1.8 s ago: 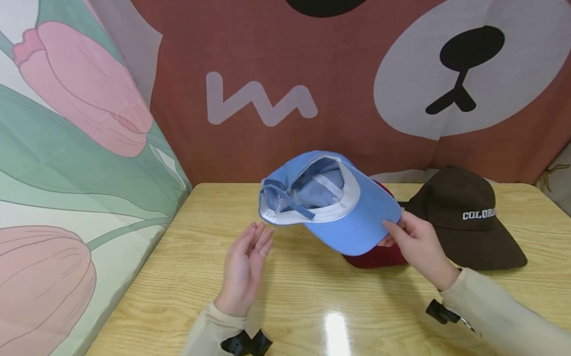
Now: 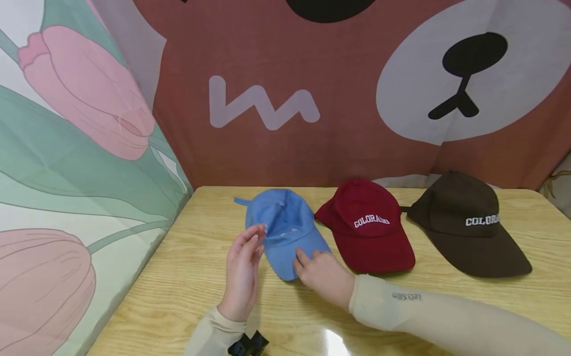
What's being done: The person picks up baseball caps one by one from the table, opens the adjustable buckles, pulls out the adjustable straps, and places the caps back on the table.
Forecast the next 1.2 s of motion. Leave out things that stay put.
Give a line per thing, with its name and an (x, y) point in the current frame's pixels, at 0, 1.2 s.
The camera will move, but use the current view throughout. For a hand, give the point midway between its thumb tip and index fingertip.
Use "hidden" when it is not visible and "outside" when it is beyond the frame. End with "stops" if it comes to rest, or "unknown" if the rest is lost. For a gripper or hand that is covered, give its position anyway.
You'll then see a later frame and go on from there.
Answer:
light blue baseball cap: (285, 230) (279, 217)
right hand: (304, 264) (308, 251)

